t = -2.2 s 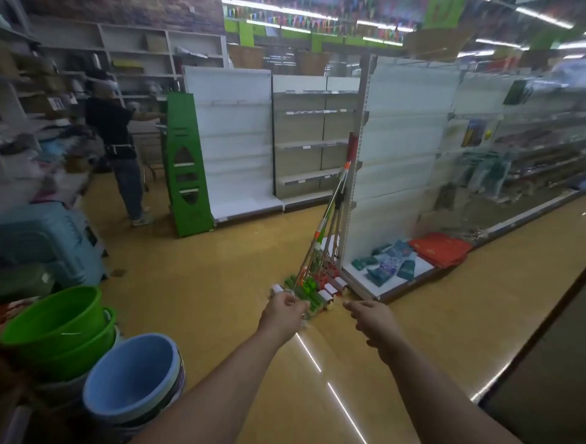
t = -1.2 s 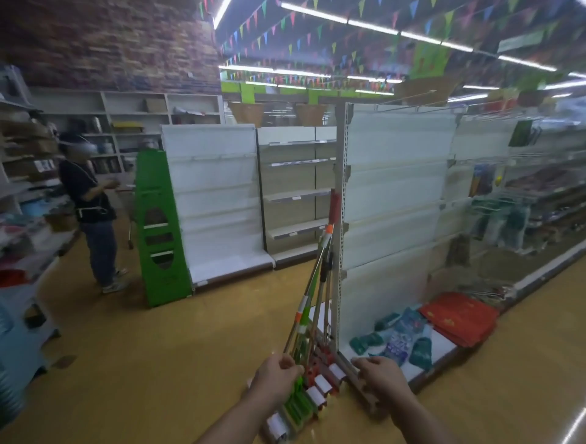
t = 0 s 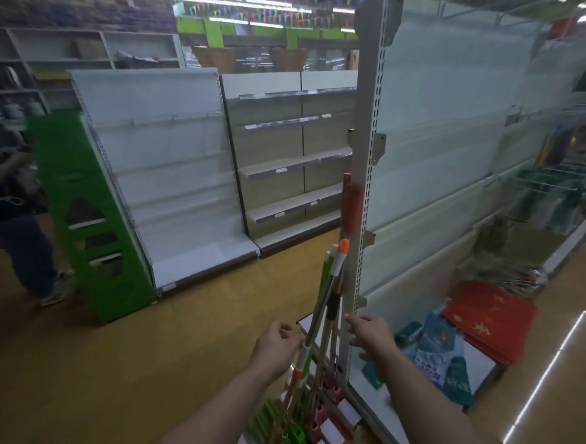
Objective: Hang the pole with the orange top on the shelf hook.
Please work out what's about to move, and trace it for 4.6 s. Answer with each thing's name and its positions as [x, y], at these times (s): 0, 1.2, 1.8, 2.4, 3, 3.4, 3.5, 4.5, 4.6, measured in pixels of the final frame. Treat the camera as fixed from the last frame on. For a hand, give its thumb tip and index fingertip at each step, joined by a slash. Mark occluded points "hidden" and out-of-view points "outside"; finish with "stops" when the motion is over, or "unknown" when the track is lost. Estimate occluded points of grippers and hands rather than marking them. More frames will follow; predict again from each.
steel mop pole with orange top: [299, 366] [326, 336] [324, 337] [306, 370] [333, 372] [388, 383] [406, 395] outside outside
left hand: [301, 330]/[292, 327] [302, 268]/[302, 267] [286, 266]/[288, 264] [282, 314]/[289, 316] [302, 310]/[302, 312] [384, 338]/[384, 346] [421, 352]/[426, 363] outside outside
right hand: [346, 314]/[345, 322] [326, 256]/[340, 261] [315, 260]/[327, 263] [283, 271]/[289, 280] [303, 264]/[311, 275] [379, 273]/[395, 282] [417, 284]/[429, 287] outside outside

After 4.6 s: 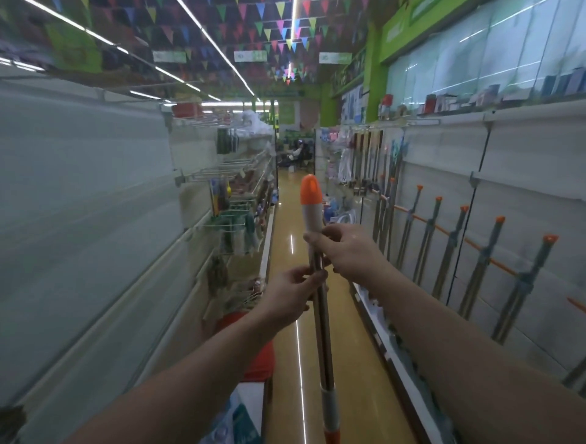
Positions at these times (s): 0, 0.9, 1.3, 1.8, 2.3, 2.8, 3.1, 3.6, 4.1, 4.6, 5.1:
steel mop pole with orange top: [323, 339] [275, 222] [250, 206] [232, 185] [225, 174] [222, 173] [221, 171] [214, 173] [205, 176] [189, 185] [175, 187]
left hand: [323, 268]/[326, 273] [278, 184]/[284, 187] [249, 171]/[257, 174] [240, 156]/[238, 159] [236, 144]/[239, 147] [232, 147]/[235, 151] [234, 145]/[236, 149] [226, 146]/[227, 149] [219, 149]/[217, 152] [197, 150]/[193, 156] [180, 150]/[178, 156]
right hand: [305, 228]/[308, 237] [273, 160]/[270, 162] [244, 151]/[243, 155] [233, 136]/[229, 139] [234, 123]/[228, 131] [232, 124]/[232, 133] [231, 124]/[229, 132] [224, 124]/[220, 132] [211, 129]/[209, 136] [188, 129]/[184, 133] [173, 129]/[171, 133]

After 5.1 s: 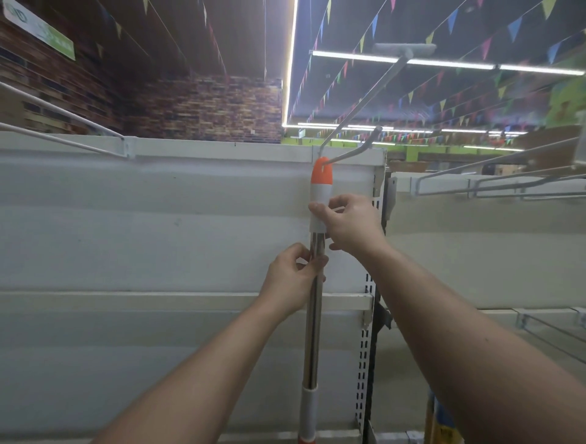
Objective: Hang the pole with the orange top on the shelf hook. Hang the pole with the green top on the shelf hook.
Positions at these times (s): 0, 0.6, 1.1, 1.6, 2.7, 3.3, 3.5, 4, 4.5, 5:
steel mop pole with orange top: [313, 325] [315, 382] stops
left hand: [324, 253]/[315, 265] [300, 338]/[298, 346] [261, 429]/[256, 425] outside outside outside outside outside outside outside
right hand: [310, 200]/[320, 210] [324, 263]/[328, 279] [304, 380]/[309, 378] outside outside outside outside outside outside outside

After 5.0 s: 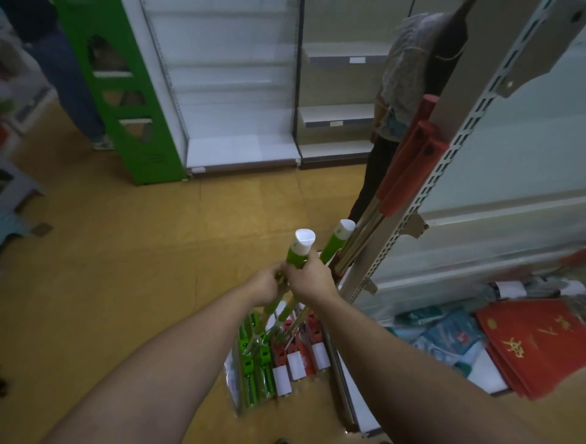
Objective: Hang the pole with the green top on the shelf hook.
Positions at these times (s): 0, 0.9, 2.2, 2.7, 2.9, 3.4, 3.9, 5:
mop pole with green top: [277, 300] [244, 317] [502, 406] outside outside outside outside outside
left hand: [281, 282]/[284, 274] [247, 325]/[248, 304] outside outside unknown
right hand: [283, 261]/[295, 260] [231, 268]/[245, 268] outside unknown

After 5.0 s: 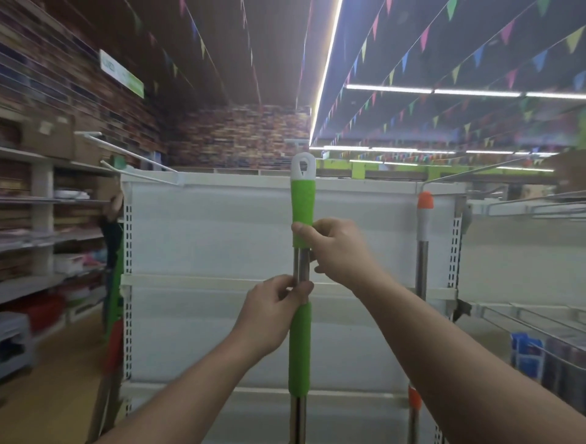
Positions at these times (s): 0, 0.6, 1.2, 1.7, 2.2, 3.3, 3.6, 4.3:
mop pole with green top: [300, 320] [297, 303] [304, 304] [305, 299] [305, 298] [305, 321] [303, 326] [297, 333]
left hand: [308, 279]/[303, 302] [298, 280]/[298, 293] [299, 277]/[301, 294] [296, 271]/[296, 284] [294, 263]/[295, 275] [298, 267]/[294, 277] [299, 267]/[293, 276] [292, 304]/[289, 290]
right hand: [292, 221]/[298, 244] [285, 222]/[288, 244] [289, 230]/[290, 248] [287, 230]/[290, 248] [288, 228]/[290, 245] [290, 230]/[295, 246] [290, 233]/[294, 247] [303, 287]/[304, 288]

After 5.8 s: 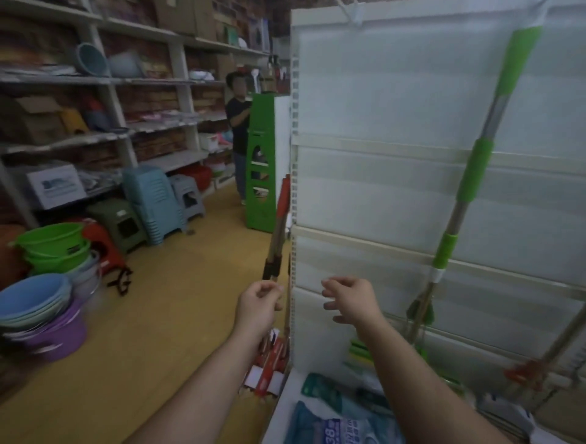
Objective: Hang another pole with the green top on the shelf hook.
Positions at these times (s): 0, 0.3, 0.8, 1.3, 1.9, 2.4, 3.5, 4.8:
mop pole with green top: hidden [264, 299] [264, 299] [264, 299] [264, 299] [264, 299] [253, 294] [217, 276]
left hand: [279, 286]/[281, 288] [194, 295]/[195, 298] [134, 296]/[133, 299] [179, 245]/[179, 245] [236, 225]/[234, 226] [249, 230]/[249, 230] [244, 256]/[244, 259] [168, 220]/[177, 227]
right hand: [325, 278]/[323, 281] [249, 286]/[249, 289] [193, 276]/[193, 278] [215, 233]/[214, 234] [248, 207]/[248, 208] [258, 216]/[259, 216] [235, 234]/[253, 241] [171, 192]/[170, 198]

